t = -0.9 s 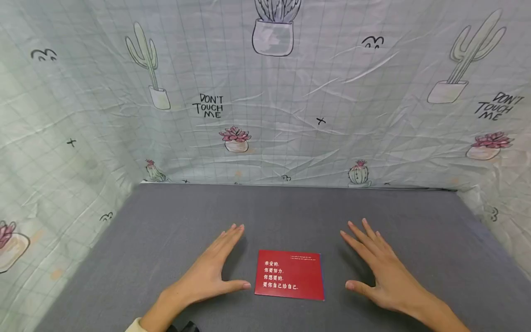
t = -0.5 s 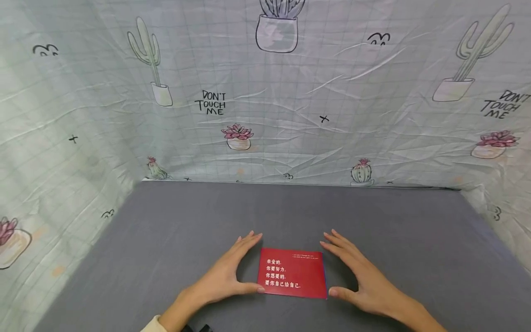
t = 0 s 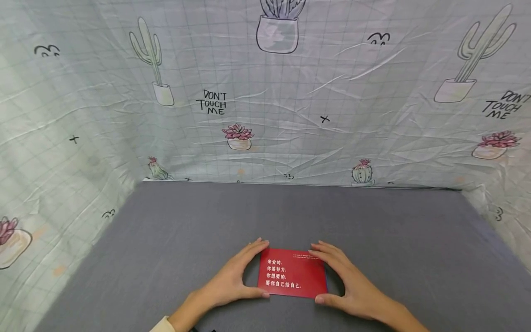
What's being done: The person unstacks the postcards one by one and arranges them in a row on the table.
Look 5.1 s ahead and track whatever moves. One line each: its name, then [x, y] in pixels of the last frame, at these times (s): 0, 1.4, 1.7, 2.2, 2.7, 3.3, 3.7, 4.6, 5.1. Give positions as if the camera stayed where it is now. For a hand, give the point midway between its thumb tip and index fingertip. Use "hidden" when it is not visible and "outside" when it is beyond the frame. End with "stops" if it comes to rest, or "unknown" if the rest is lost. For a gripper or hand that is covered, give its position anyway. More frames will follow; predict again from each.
red postcard: [293, 273] [293, 271] [293, 270] [289, 265] [279, 246] [263, 229] [253, 221] [234, 209] [224, 206]
left hand: [267, 269] [268, 270] [268, 269] [263, 263] [254, 247] [241, 231] [234, 222] [218, 210] [209, 206]
right hand: [311, 275] [312, 277] [312, 277] [309, 272] [298, 254] [282, 237] [272, 228] [250, 216] [239, 211]

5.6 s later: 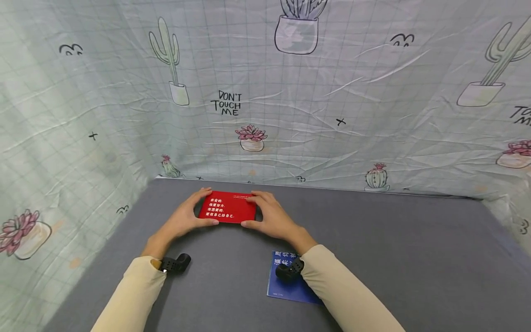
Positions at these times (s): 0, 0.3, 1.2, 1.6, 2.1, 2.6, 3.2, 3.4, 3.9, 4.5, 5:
right hand: [242, 212] [240, 213] [239, 216] [239, 216] [241, 214] [254, 216] [273, 246] [284, 258] [314, 279] [322, 283] [320, 284]

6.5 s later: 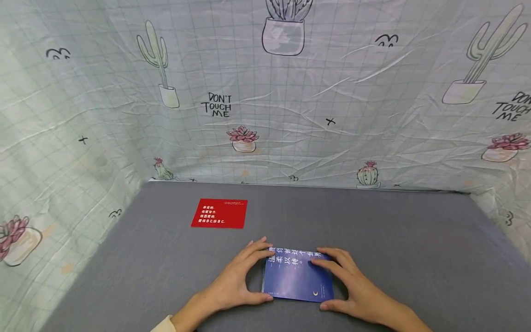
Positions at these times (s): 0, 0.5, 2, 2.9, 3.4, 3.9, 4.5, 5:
blue postcard: [298, 273] [295, 262] [285, 221] [275, 217] stops
left hand: [273, 277] [267, 263] [260, 222] [253, 218] stops
right hand: [315, 284] [319, 274] [306, 229] [293, 224] stops

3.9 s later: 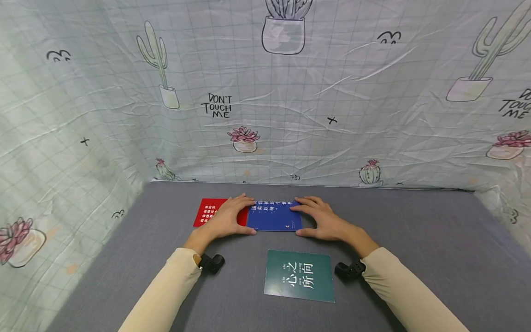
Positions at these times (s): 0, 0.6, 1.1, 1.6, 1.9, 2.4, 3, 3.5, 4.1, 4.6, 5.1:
left hand: [253, 217] [253, 217] [254, 217] [254, 217] [256, 218] [264, 234] [273, 270] stops

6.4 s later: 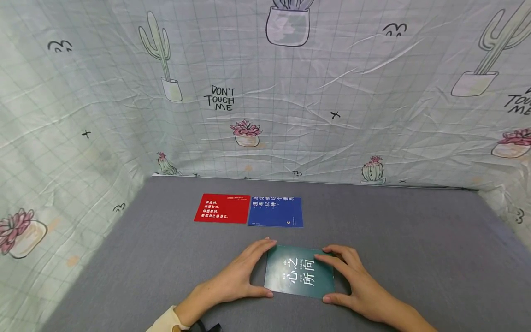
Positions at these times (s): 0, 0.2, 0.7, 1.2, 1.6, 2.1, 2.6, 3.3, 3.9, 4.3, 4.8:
green postcard with four large characters: [300, 271] [300, 271] [300, 272] [300, 272] [302, 269] [314, 253] [326, 232] [337, 215] [333, 214] stops
left hand: [273, 269] [272, 268] [271, 265] [273, 265] [273, 263] [285, 257] [298, 241] [309, 223] stops
right hand: [317, 278] [317, 278] [317, 279] [315, 279] [318, 276] [332, 261] [345, 242] [353, 222] [348, 219] stops

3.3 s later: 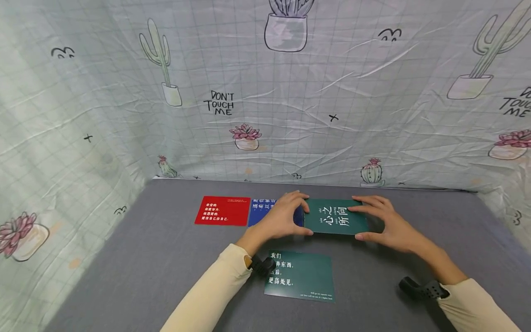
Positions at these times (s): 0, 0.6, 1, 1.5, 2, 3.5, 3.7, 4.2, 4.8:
left hand: [308, 225] [307, 222] [307, 222] [307, 222] [307, 221] [281, 267] [276, 270] stops
right hand: [352, 224] [347, 221] [346, 221] [346, 222] [346, 221] [341, 260] [335, 270] [325, 275] [322, 275]

